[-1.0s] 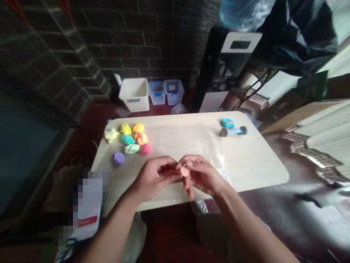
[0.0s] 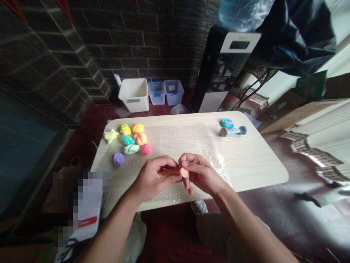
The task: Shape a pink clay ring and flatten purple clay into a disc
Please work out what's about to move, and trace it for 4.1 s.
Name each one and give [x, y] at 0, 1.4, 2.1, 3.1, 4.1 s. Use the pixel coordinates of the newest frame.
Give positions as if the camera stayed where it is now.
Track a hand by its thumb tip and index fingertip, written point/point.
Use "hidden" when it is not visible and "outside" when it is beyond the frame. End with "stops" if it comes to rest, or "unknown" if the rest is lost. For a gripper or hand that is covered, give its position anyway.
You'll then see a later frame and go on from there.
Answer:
pale pink clay roll: [185, 175] [175, 167] [174, 161] [170, 162] [166, 164]
left hand: [184, 177]/[180, 174] [181, 170]/[176, 165] [175, 164]/[175, 160] [179, 160]/[179, 160] [175, 159]/[178, 158]
right hand: [182, 162]/[182, 169] [177, 167]/[178, 163] [179, 160]/[180, 153] [189, 152]/[180, 150] [189, 151]/[179, 153]

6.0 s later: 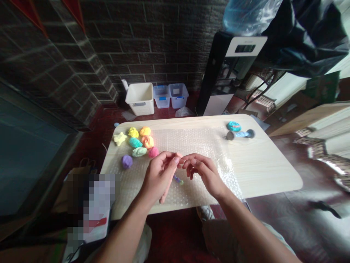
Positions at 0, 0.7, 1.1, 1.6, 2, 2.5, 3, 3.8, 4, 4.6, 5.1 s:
pale pink clay roll: [170, 180] [176, 171] [181, 165] [177, 168] [178, 163] [173, 177] [181, 181] [181, 178] [178, 178] [177, 176] [179, 183]
left hand: [181, 157]/[181, 159] [182, 159]/[184, 164] [185, 164]/[186, 173] [184, 166]/[184, 165] [184, 162]/[184, 161] [181, 158]/[188, 161] [184, 160]/[189, 164] [187, 162]/[182, 163] [185, 162]/[183, 160] [184, 160]/[185, 156] [182, 161]/[182, 161]
right hand: [190, 159]/[182, 163] [189, 159]/[182, 165] [184, 166]/[179, 159] [184, 164]/[182, 162] [187, 162]/[185, 152] [181, 165]/[179, 164] [184, 162]/[183, 160] [184, 161]/[182, 168] [183, 163]/[179, 165] [181, 162]/[176, 160] [181, 162]/[176, 169]

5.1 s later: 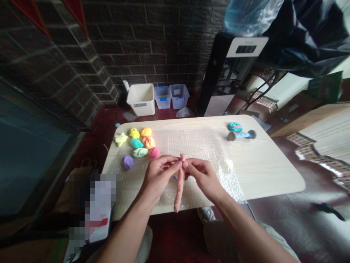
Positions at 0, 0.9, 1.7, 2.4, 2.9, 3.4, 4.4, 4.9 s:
pale pink clay roll: [180, 183] [191, 179] [189, 170] [190, 173] [187, 171] [186, 169] [185, 169] [188, 168]
right hand: [182, 163]/[177, 170] [184, 162]/[181, 174] [182, 167]/[180, 159] [186, 161]/[182, 161] [185, 163]/[182, 162] [181, 168]/[181, 162] [179, 172]/[181, 167] [183, 164]/[181, 165]

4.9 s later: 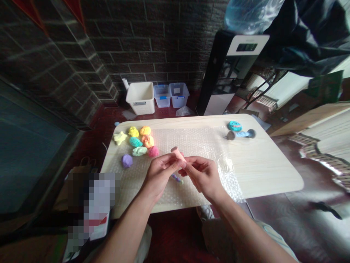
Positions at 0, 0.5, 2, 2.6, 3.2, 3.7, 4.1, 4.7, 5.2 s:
pale pink clay roll: [187, 167] [187, 165] [187, 165] [187, 164] [184, 161] [182, 160] [180, 159] [180, 158] [172, 156]
left hand: [184, 159]/[185, 162] [184, 160]/[185, 159] [184, 161]/[185, 159] [186, 162]/[187, 162] [182, 159]/[182, 155] [180, 157]/[180, 154] [181, 158]/[180, 155] [178, 154]/[177, 154] [169, 151]/[165, 148]

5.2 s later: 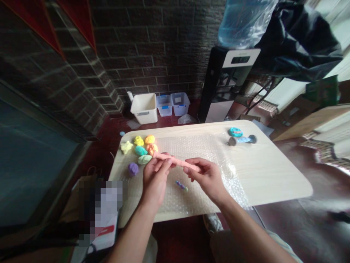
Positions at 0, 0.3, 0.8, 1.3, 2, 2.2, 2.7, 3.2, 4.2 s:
pale pink clay roll: [178, 162] [180, 165] [181, 174] [172, 187] [173, 188] [180, 186] [179, 181] [180, 181] [178, 170]
left hand: [175, 158]/[171, 155] [164, 161]/[159, 155] [179, 176]/[187, 171] [180, 168]/[187, 170] [177, 161]/[180, 168] [187, 162]/[192, 166] [189, 164]/[192, 172] [188, 165]/[193, 172] [181, 163]/[184, 164]
right hand: [186, 169]/[187, 164] [194, 169]/[198, 161] [185, 174]/[183, 171] [179, 159]/[180, 155] [175, 159]/[175, 157] [187, 159]/[185, 155] [189, 165]/[185, 160] [191, 162]/[189, 158] [178, 170]/[177, 173]

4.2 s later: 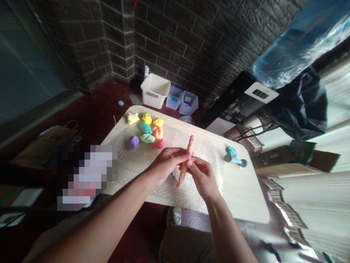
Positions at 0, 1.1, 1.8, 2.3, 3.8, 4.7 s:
pale pink clay roll: [186, 161] [190, 157] [191, 162] [190, 163] [187, 159] [171, 159]
right hand: [187, 161]/[182, 164] [192, 158]/[188, 160] [194, 160]/[192, 158] [193, 160]/[191, 158] [200, 159]/[199, 155] [196, 165]/[195, 161]

